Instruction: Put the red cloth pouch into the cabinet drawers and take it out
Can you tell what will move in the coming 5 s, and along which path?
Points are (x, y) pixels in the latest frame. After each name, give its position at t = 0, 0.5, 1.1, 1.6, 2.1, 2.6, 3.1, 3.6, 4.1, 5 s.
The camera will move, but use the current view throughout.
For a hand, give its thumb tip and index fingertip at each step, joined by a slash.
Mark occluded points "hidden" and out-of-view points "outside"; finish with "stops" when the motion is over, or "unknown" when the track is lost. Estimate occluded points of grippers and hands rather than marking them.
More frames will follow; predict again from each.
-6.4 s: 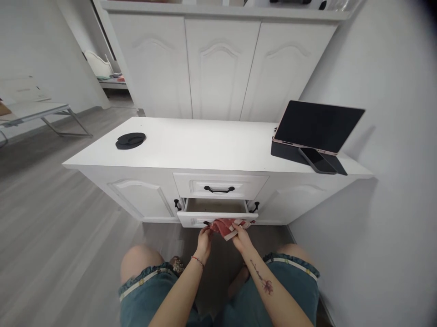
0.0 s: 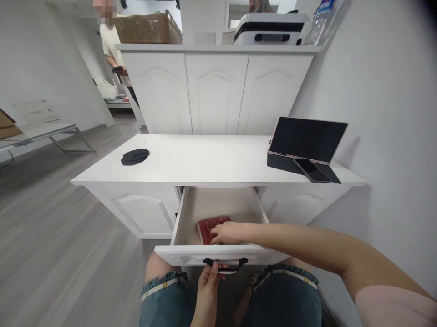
red cloth with pale pink trim: (211, 229) (201, 226) (200, 204) (211, 197) (230, 195) (232, 210) (233, 229) (224, 231) (203, 231) (198, 221)
right hand: (218, 245)/(210, 246) (211, 238)/(203, 243) (210, 211)/(197, 212) (220, 203)/(207, 202) (235, 203)/(225, 200) (245, 223)/(232, 215) (254, 249)/(237, 243) (234, 259)/(221, 250) (210, 254)/(198, 245) (203, 213)/(195, 216)

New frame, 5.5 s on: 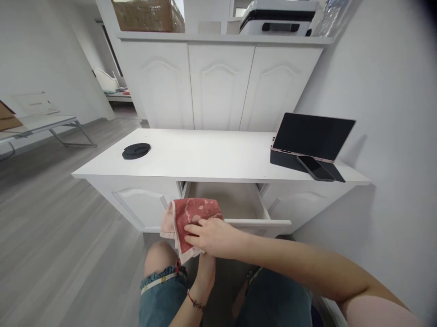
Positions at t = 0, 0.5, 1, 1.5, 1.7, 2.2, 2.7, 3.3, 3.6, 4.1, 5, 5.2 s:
red cloth with pale pink trim: (211, 220) (221, 223) (245, 235) (262, 229) (263, 230) (262, 232) (241, 237) (196, 233) (197, 224) (220, 227) (268, 225) (271, 227)
white drawer with black handle: (226, 235) (226, 226) (225, 224) (223, 223) (223, 222) (225, 222) (226, 223) (226, 224) (226, 224) (226, 224) (225, 221) (224, 220)

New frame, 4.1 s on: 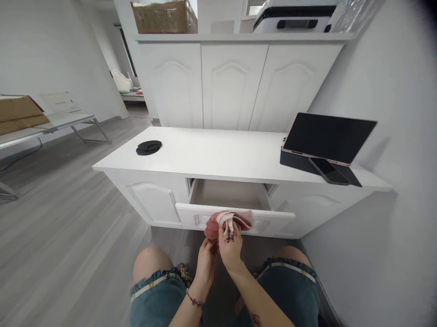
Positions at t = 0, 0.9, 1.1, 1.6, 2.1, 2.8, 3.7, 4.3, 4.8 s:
red cloth with pale pink trim: (227, 223) (275, 226) (279, 228) (265, 234) (242, 251) (235, 270) (240, 263) stops
white drawer with black handle: (234, 222) (231, 218) (231, 217) (230, 211) (229, 200) (228, 192) stops
white drawer with black handle: hidden hidden hidden (244, 216) (244, 216) (244, 216) (244, 216) (230, 209) (231, 214)
left hand: (217, 238)/(217, 234) (224, 223)/(222, 228) (224, 222)/(222, 225) (225, 215)/(222, 218) (225, 202)/(222, 206) (224, 193)/(221, 197) (218, 197)/(221, 203) (216, 211)/(218, 211) (220, 220)/(218, 222)
right hand: (223, 227)/(223, 216) (270, 230)/(279, 222) (276, 231)/(286, 224) (270, 232)/(279, 225) (246, 249)/(248, 237) (237, 266)/(238, 253) (245, 256)/(243, 255) unknown

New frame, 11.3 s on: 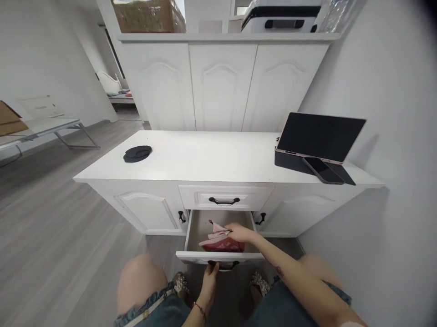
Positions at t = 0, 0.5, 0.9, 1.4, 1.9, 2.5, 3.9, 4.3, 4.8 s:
red cloth with pale pink trim: (221, 240) (199, 238) (197, 238) (206, 238) (226, 233) (247, 233) (228, 244) (200, 244) (201, 238)
white drawer with black handle: (223, 260) (224, 250) (225, 243) (226, 239) (224, 236) (222, 232) stops
right hand: (228, 235)/(223, 238) (208, 250)/(198, 243) (196, 253)/(187, 248) (205, 253)/(201, 249) (227, 246)/(219, 239) (250, 248)/(242, 234) (222, 241)/(224, 241) (207, 241)/(208, 241) (208, 236)/(212, 236)

